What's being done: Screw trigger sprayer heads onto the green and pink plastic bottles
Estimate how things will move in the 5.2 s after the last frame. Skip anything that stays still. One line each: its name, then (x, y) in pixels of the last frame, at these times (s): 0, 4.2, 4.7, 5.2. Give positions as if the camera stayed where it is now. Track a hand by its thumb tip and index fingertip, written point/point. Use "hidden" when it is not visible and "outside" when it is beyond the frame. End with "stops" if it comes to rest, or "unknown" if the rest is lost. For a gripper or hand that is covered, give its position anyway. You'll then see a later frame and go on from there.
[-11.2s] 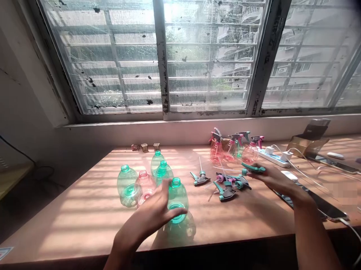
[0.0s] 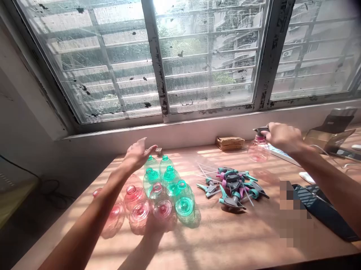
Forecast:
pink plastic bottle: (258, 149) (172, 161) stops

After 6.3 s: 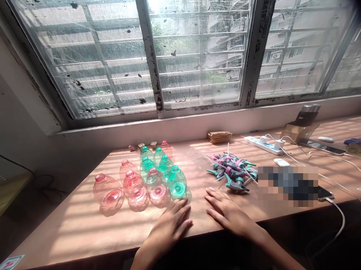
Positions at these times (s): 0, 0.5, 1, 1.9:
green plastic bottle: (177, 183) (177, 183) (187, 195) (185, 194)
gray and teal trigger sprayer head: (236, 185) (236, 185) (236, 185) (246, 180)
left hand: (190, 223)/(193, 208) (181, 198)/(179, 189) (194, 194)/(182, 174) (186, 204)/(176, 190)
right hand: (207, 211)/(204, 197) (207, 211)/(204, 197) (208, 211)/(204, 198) (246, 182)/(244, 177)

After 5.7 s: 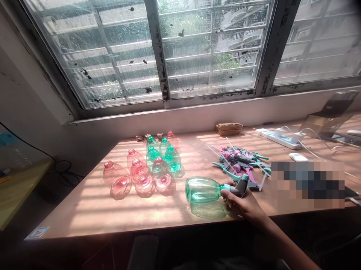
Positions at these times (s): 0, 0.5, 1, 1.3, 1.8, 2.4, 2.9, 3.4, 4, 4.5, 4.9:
green plastic bottle: (203, 191) (203, 188) (200, 190) (200, 192) (200, 193) (194, 191) (195, 193) (196, 193) (198, 189) stops
gray and teal trigger sprayer head: (239, 187) (238, 186) (239, 187) (236, 189) (235, 186) (230, 185) (232, 187) (232, 186) stops
right hand: (222, 190)/(224, 189) (222, 189)/(223, 188) (221, 190)/(222, 189) (219, 192)/(218, 188) (221, 190)/(222, 187) (214, 192)/(215, 187) (217, 193)/(215, 187) (216, 193)/(216, 189) (219, 189)/(218, 188) (218, 189)/(219, 186) (220, 188)/(221, 186)

